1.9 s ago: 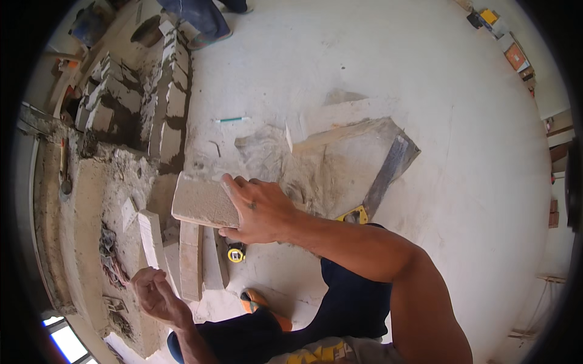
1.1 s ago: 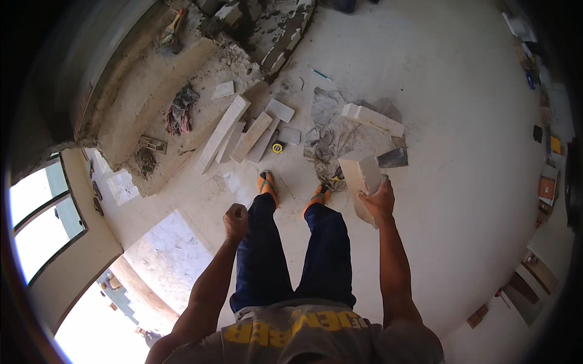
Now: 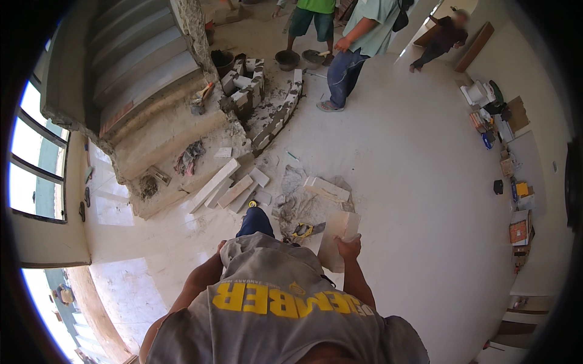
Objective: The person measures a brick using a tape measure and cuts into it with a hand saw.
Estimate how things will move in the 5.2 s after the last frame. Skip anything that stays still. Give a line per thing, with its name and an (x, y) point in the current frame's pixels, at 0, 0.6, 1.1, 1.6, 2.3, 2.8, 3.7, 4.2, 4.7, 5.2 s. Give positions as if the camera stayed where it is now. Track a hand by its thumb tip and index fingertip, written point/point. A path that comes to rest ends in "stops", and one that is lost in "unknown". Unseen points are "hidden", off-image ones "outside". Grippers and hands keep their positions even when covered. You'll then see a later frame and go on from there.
white cut lightweight brick: (338, 239) (331, 181) (337, 151) (320, 90) (318, 42) (308, 41) (321, 42) (320, 36) (326, 2) outside
left hand: (239, 244)/(237, 246) (221, 250)/(219, 251) (221, 230)/(218, 228) (248, 203)/(247, 204) (285, 147)/(284, 150) (278, 114)/(282, 118) (314, 144)/(312, 147) (326, 151)/(319, 153) (292, 115)/(285, 121) (316, 37)/(317, 43)
right hand: (334, 237)/(354, 234) (351, 179)/(345, 184) (358, 146)/(350, 149) (331, 93)/(328, 103) (318, 60)/(315, 71) (311, 49)/(310, 60) (320, 52)/(317, 62) (316, 49)/(314, 58) (306, 34)/(303, 42) (324, 67)/(323, 76)

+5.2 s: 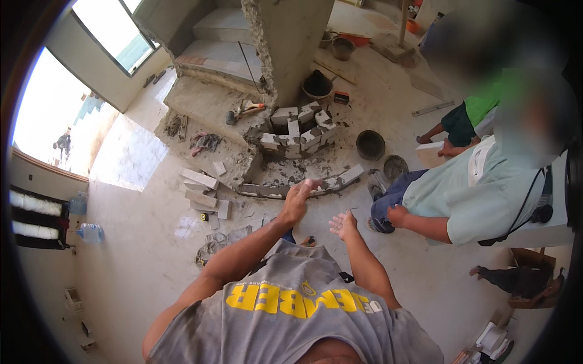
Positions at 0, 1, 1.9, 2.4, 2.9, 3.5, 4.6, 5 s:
left hand: (307, 183)/(321, 187) (302, 218)/(293, 218) (276, 223)/(270, 224) (279, 224)/(272, 225) (275, 220)/(268, 221) (288, 224)/(282, 226) (272, 225)/(270, 227) (263, 222)/(264, 220)
right hand: (339, 207)/(331, 213) (256, 220)/(252, 192) (290, 221)/(291, 220) (298, 224)/(300, 215) (292, 211)/(294, 211) (280, 217)/(279, 217) (377, 254)/(383, 256) (283, 317)/(286, 319)

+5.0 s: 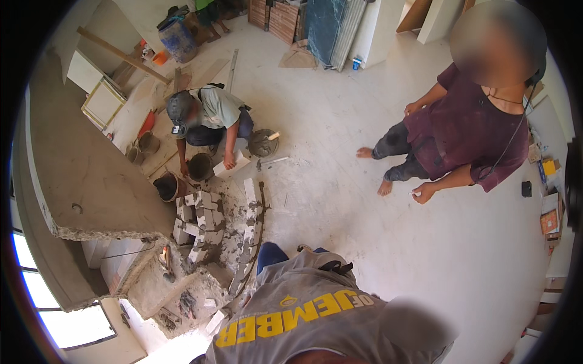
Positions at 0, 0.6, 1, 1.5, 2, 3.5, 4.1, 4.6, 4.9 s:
left hand: (256, 288)/(257, 285) (259, 246)/(256, 244) (266, 179)/(264, 180) (279, 117)/(277, 119) (288, 103)/(287, 108) (271, 49)/(272, 51) (254, 40)/(256, 43) (249, 39)/(250, 42) (254, 39)/(254, 43)
right hand: (362, 302)/(367, 300) (334, 176)/(335, 175) (365, 169)/(367, 171) (357, 121)/(360, 123) (340, 74)/(339, 75) outside outside outside outside

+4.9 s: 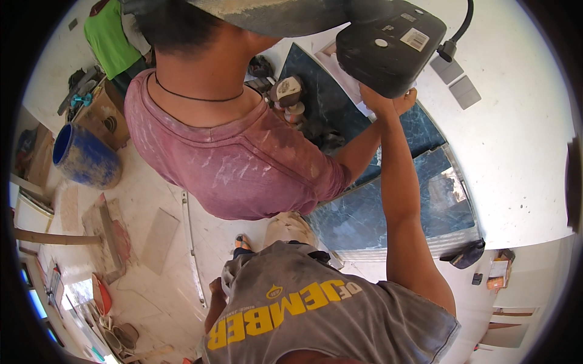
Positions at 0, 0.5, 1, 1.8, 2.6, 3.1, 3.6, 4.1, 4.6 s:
left hand: (221, 275)/(222, 274) (219, 276)/(220, 275) (224, 279)/(226, 278) (303, 314)/(300, 315) (340, 355)/(340, 352) (388, 333)/(387, 330) outside/(378, 362) outside outside
right hand: (364, 77)/(376, 61) (353, 82)/(356, 61) (357, 85)/(359, 77) (360, 117)/(357, 112) (296, 295)/(296, 291) (304, 340)/(302, 335) outside outside outside

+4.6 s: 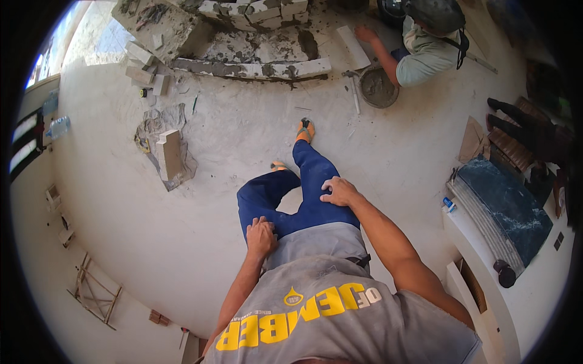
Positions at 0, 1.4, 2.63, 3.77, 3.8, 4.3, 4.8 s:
left hand: (275, 235)/(271, 230) (259, 117)/(259, 102) (267, 130)/(268, 116) stops
right hand: (325, 196)/(328, 191) (269, 123)/(269, 117) (262, 133)/(264, 131) (263, 135)/(266, 129) (263, 135)/(266, 129) (263, 133)/(266, 129) (271, 135)/(273, 130)

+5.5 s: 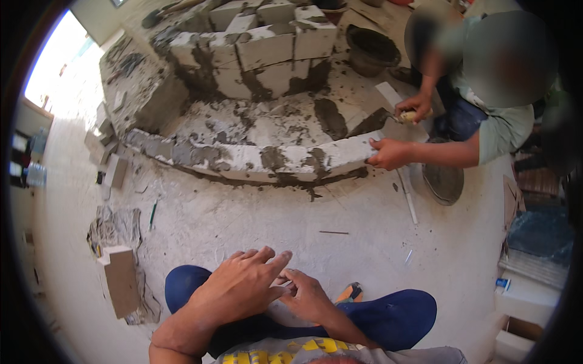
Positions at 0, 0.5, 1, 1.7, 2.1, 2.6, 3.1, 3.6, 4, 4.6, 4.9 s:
left hand: (285, 290)/(284, 256) (285, 302)/(285, 261) (285, 305)/(286, 262) (187, 221)/(173, 190) (119, 161)/(105, 152) (126, 157)/(125, 161) (150, 184)/(153, 181) (107, 158)/(112, 159) (115, 205)/(115, 206) (148, 264)/(152, 269) (140, 223)/(140, 227)
right hand: (273, 292)/(276, 274) (275, 293)/(278, 278) (274, 295)/(277, 280) (280, 292)/(284, 278) (274, 293)/(280, 278) (351, 289)/(364, 261) (325, 309)/(316, 302) (246, 301)/(240, 288) (191, 248)/(188, 240) (254, 122)/(250, 107) (254, 120)/(247, 109)

